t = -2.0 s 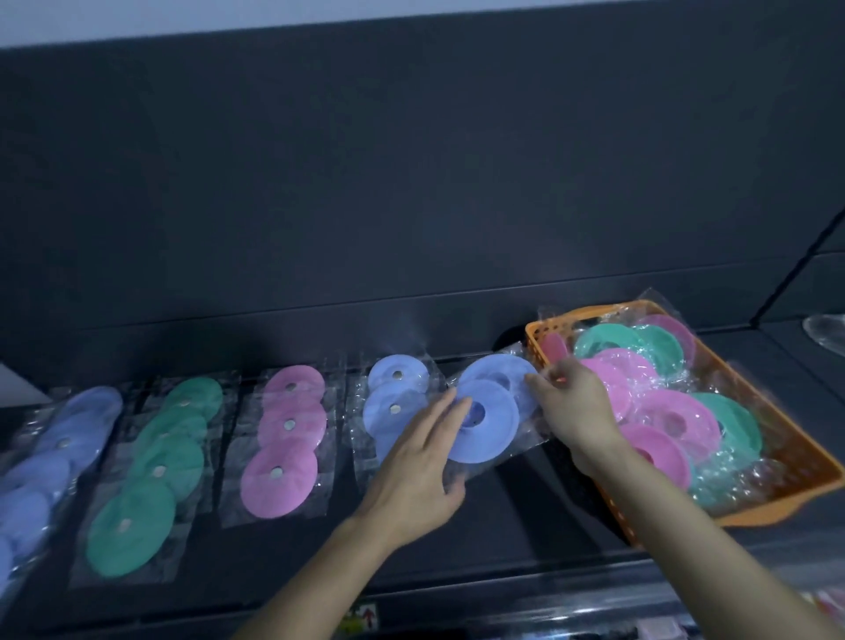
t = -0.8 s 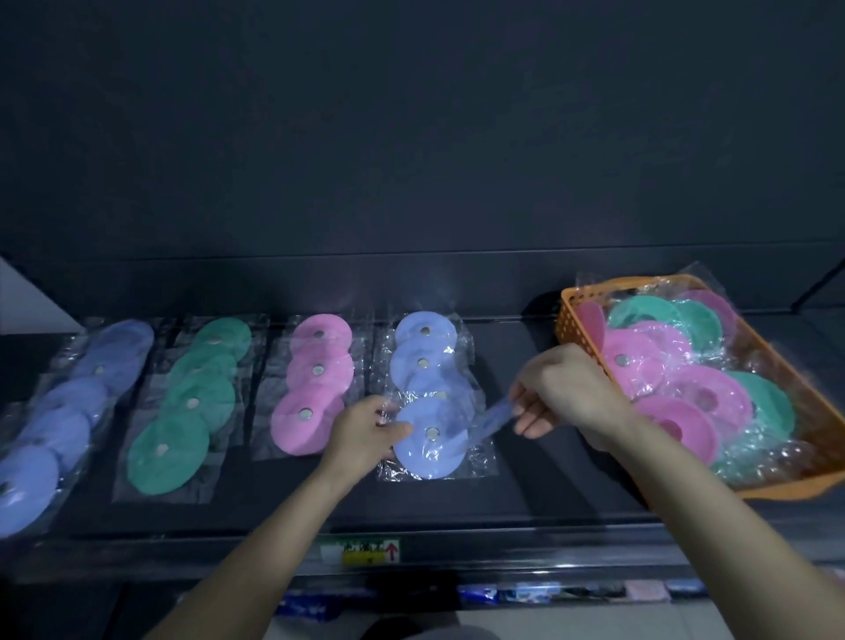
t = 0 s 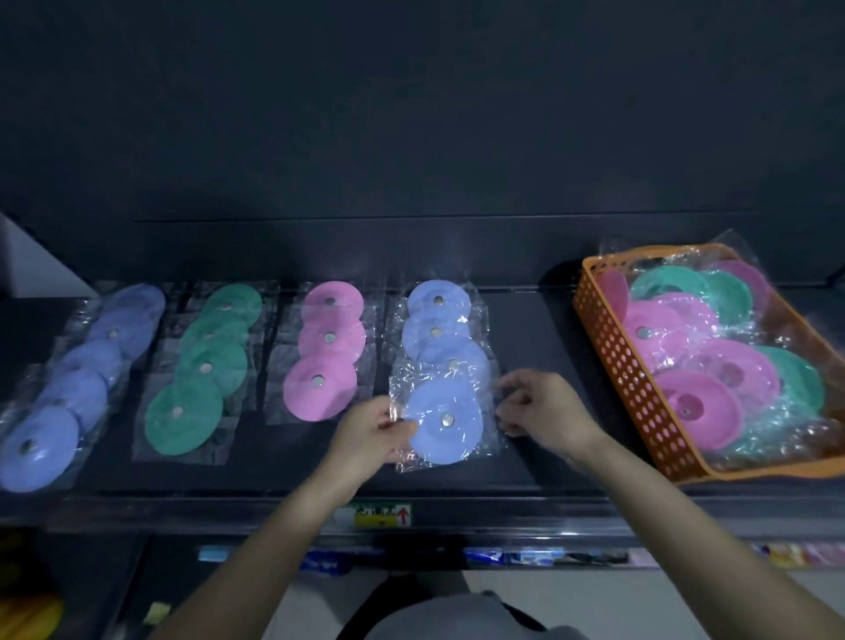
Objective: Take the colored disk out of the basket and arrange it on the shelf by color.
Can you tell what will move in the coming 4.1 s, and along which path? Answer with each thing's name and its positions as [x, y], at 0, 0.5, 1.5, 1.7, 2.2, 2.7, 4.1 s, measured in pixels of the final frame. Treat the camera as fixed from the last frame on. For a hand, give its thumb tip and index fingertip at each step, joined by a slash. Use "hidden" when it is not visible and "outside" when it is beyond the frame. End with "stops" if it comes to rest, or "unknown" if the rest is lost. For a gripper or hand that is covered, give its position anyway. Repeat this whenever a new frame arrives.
blue disk in clear wrapper: [444, 421] [449, 444] [462, 439] stops
left hand: [416, 424]/[414, 419] [420, 448]/[396, 441] [398, 330]/[405, 324] [403, 343]/[403, 338] [454, 366]/[433, 313] [452, 357]/[439, 311] [434, 345]/[437, 313]
right hand: [507, 416]/[500, 400] [485, 424]/[500, 432] [492, 360]/[483, 360] [488, 361]/[484, 355] [504, 331]/[494, 334] [479, 358]/[486, 366] [502, 396]/[511, 399]

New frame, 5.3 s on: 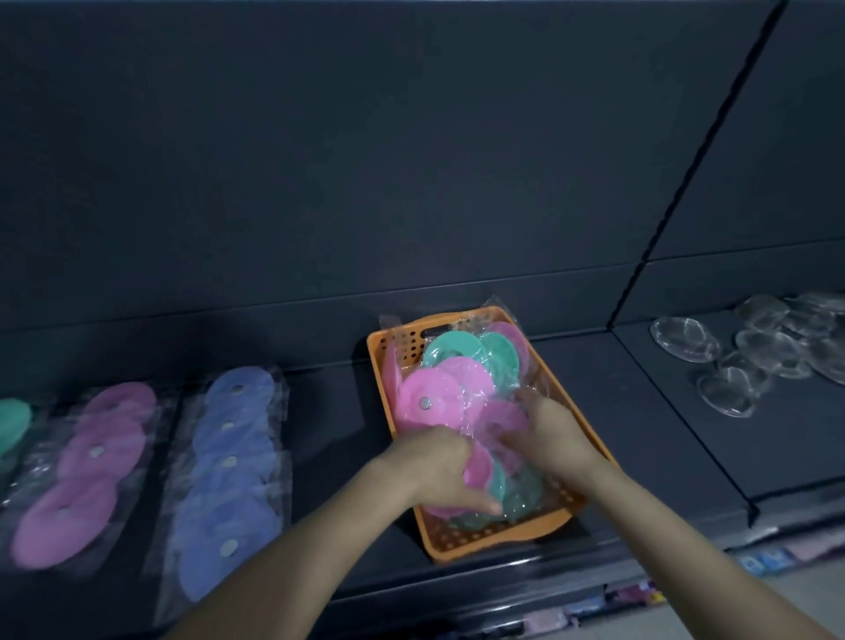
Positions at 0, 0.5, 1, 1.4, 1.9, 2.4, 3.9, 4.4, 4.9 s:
pink disk in clear wrapper: [500, 425] [503, 385] [411, 366] [336, 356] [319, 372] [307, 378] [174, 465] [92, 520] outside
pink disk in clear wrapper: [473, 468] [423, 371] [363, 352] [283, 355] [267, 373] [259, 377] [129, 445] [65, 468] outside
pink disk in clear wrapper: hidden hidden hidden [442, 380] [434, 383] [450, 332] [334, 424] stops
left hand: [497, 509]/[456, 471] [441, 380]/[450, 359] [402, 365]/[402, 341] [322, 363]/[311, 331] [305, 380]/[300, 349] [291, 387]/[289, 365] [157, 471]/[166, 440] [70, 507]/[88, 453] outside
right hand: [496, 430]/[503, 404] [523, 373]/[523, 382] [439, 398]/[423, 389] [413, 378]/[460, 372] [411, 394]/[451, 382] [442, 338]/[472, 354] [232, 454]/[249, 463] [170, 482]/[179, 456] [91, 551]/[88, 555]

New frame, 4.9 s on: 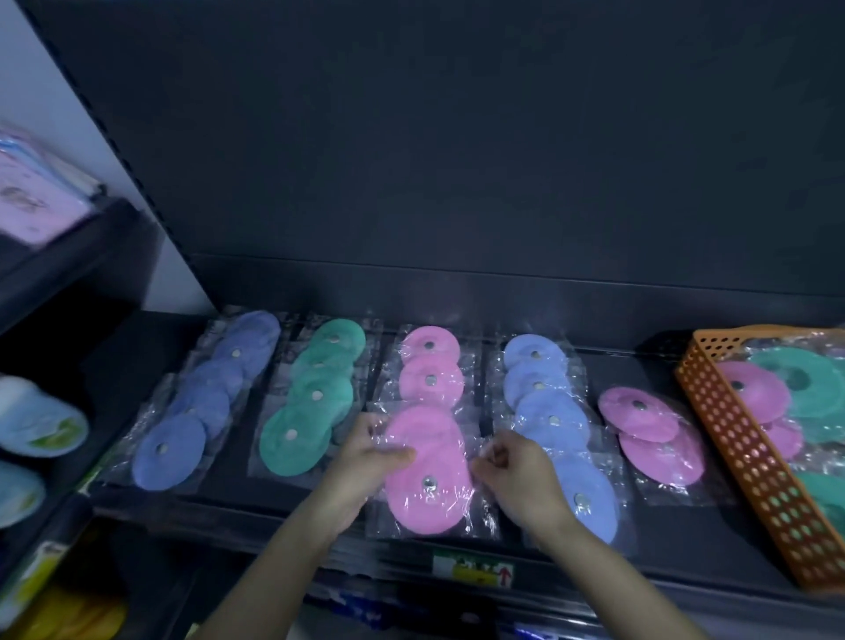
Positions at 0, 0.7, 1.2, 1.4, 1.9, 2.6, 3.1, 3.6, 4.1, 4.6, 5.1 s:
pink disk in clear wrapper: [429, 488] [429, 476] [426, 483] [428, 474] [422, 480] [424, 469] stops
pink disk in clear wrapper: [663, 451] [663, 451] [663, 451] [663, 451] [663, 451] [663, 451] [663, 451] [654, 455] [699, 453] [699, 453] [718, 453]
left hand: [416, 453]/[398, 418] [395, 409]/[392, 410] [391, 412]/[385, 426] [387, 408]/[395, 413] [407, 421]/[399, 378] [441, 476]/[441, 406] [482, 452]/[474, 393] [624, 405]/[622, 385] [669, 440]/[651, 392] [655, 411]/[647, 389] [654, 417]/[634, 387]
right hand: [473, 466]/[484, 470] [485, 455]/[481, 455] [481, 466]/[480, 473] [486, 460]/[484, 465] [458, 464]/[475, 447] [492, 443]/[487, 436] [558, 427]/[550, 421] [688, 450]/[694, 446] [724, 453]/[754, 475] [792, 500]/[773, 472] [695, 488]/[728, 439]

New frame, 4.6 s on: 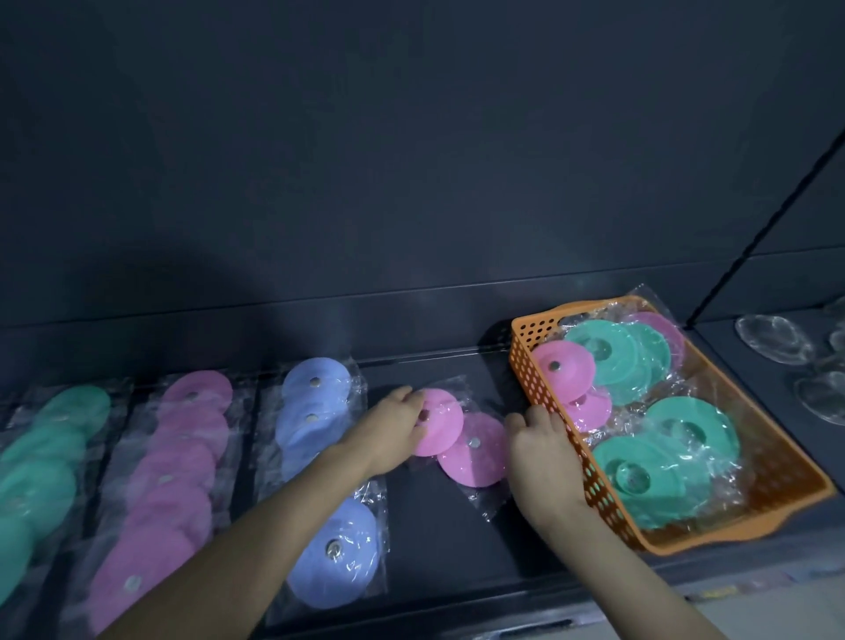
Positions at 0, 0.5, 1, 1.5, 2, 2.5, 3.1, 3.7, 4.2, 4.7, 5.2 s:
pink disk in clear wrapper: [433, 421] [435, 419] [436, 396] [433, 388] [433, 390] [435, 381] [421, 373] stops
pink disk in clear wrapper: [475, 450] [474, 450] [486, 466] [489, 481] [473, 461] [436, 425] [433, 417] [435, 428] stops
left hand: [422, 419]/[422, 395] [425, 423]/[412, 394] [420, 399]/[411, 369] [417, 394]/[396, 369] [396, 389]/[397, 382] [391, 377]/[394, 341] [369, 374]/[377, 356] [415, 413]/[427, 367] [461, 394]/[463, 362] [626, 442]/[627, 422] [651, 485]/[623, 430]
right hand: [539, 478]/[523, 455] [455, 493]/[490, 429] [494, 510]/[485, 439] [464, 482]/[505, 411] [476, 435]/[475, 421] [445, 400]/[452, 396] [440, 378]/[434, 379] [465, 391]/[459, 375] [519, 388]/[519, 364] [687, 453]/[709, 454] [677, 448]/[689, 424]

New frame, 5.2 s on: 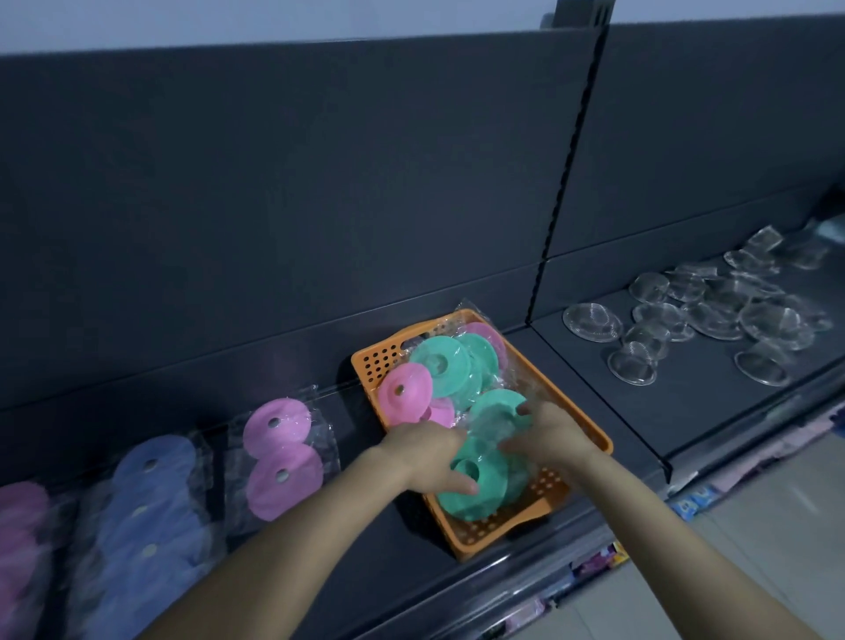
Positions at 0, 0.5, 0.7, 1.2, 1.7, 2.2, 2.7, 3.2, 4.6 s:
green disk in clear wrapper: hidden [487, 455] [465, 450] [405, 437] [349, 447] [281, 497] [71, 604] outside outside
pair of wrapped green disks: [486, 462] [486, 421] [473, 413] [422, 403] [358, 406] [306, 447] [172, 514] outside outside
left hand: [477, 485]/[459, 437] [526, 500]/[478, 397] [501, 466]/[477, 396] [396, 393]/[410, 381] [334, 405]/[349, 397] [259, 432]/[294, 415] [85, 497]/[134, 481] outside outside
right hand: [499, 443]/[513, 417] [496, 406]/[488, 411] [481, 393]/[464, 407] [452, 395]/[465, 410] [475, 374]/[458, 362] [310, 443]/[298, 416] [112, 563]/[157, 477] outside outside

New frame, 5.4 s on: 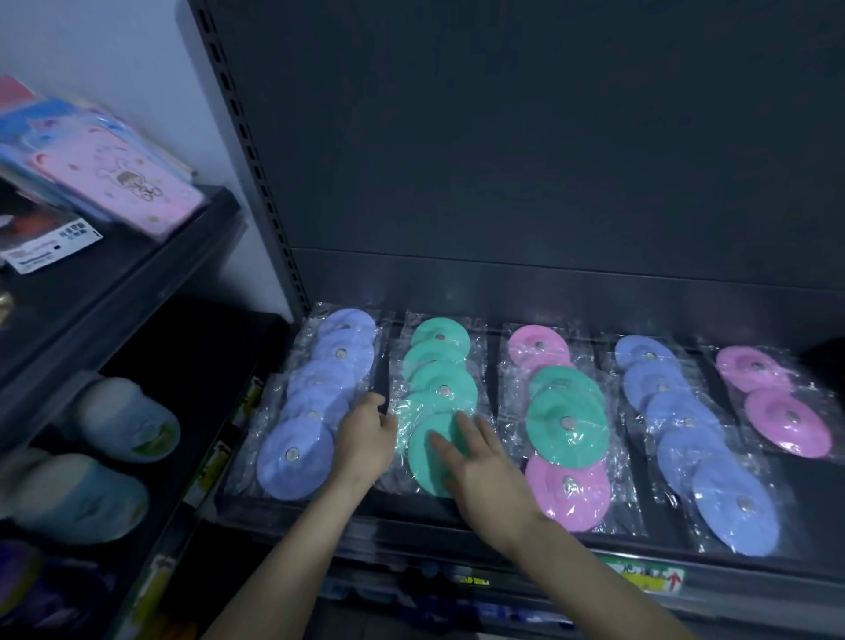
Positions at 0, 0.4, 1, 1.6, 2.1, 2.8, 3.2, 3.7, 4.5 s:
pair of wrapped green disks: [566, 417] [566, 417] [566, 417] [566, 417] [566, 417] [566, 417] [566, 417] [563, 417] [643, 395]
green disk in clear wrapper: [437, 453] [432, 468] [429, 475] stops
left hand: [387, 411]/[383, 401] [382, 393]/[386, 401] [373, 416]/[379, 422] [392, 373]/[388, 383] [383, 369]/[385, 367] [402, 383]/[403, 376] [513, 397]/[501, 377] [516, 396]/[509, 379] [623, 377]/[602, 372]
right hand: [462, 477]/[435, 428] [459, 520]/[429, 465] [443, 511]/[431, 451] [414, 483]/[420, 415] [413, 486]/[419, 418] [430, 479]/[434, 429] [614, 422]/[620, 407] [605, 409]/[600, 419] [690, 383]/[689, 385]

